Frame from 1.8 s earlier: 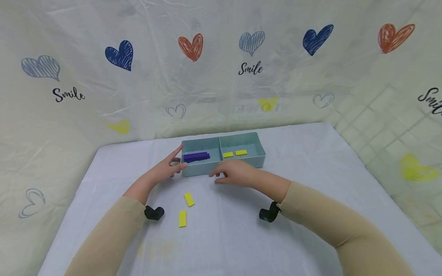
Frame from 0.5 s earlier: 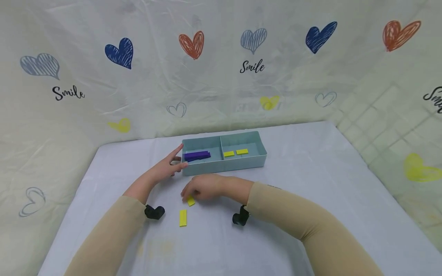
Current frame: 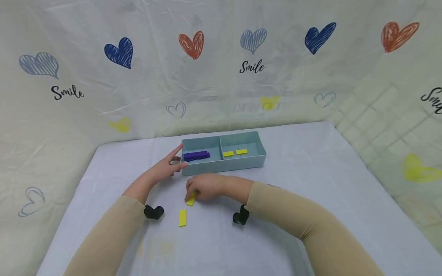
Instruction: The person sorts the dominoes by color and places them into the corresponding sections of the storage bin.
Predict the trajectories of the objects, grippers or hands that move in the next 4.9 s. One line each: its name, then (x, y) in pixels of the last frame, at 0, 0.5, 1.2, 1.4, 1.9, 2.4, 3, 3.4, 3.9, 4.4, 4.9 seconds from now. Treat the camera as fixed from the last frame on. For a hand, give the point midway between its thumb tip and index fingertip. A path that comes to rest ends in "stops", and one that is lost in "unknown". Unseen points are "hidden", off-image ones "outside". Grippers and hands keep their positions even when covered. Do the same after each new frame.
yellow domino: (191, 200) (194, 199) (197, 193) (200, 188) (220, 166) (234, 151) (232, 151) stops
right hand: (195, 201) (198, 202) (201, 194) (205, 190) (224, 169) (240, 153) (237, 152) (234, 154) (232, 155) (234, 150) (237, 149)

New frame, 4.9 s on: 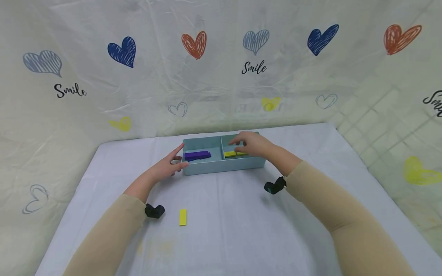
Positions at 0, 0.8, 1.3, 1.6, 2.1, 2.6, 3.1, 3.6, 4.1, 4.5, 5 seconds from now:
yellow domino: (183, 217) (183, 217) (183, 217) (183, 217) (183, 217) (183, 217) (183, 217) (183, 219) (187, 216) (195, 207) (215, 181)
right hand: (238, 149) (248, 164) (246, 166) (240, 171) (221, 186) (200, 203) (189, 214) (187, 221) (192, 219) (199, 209) (219, 183)

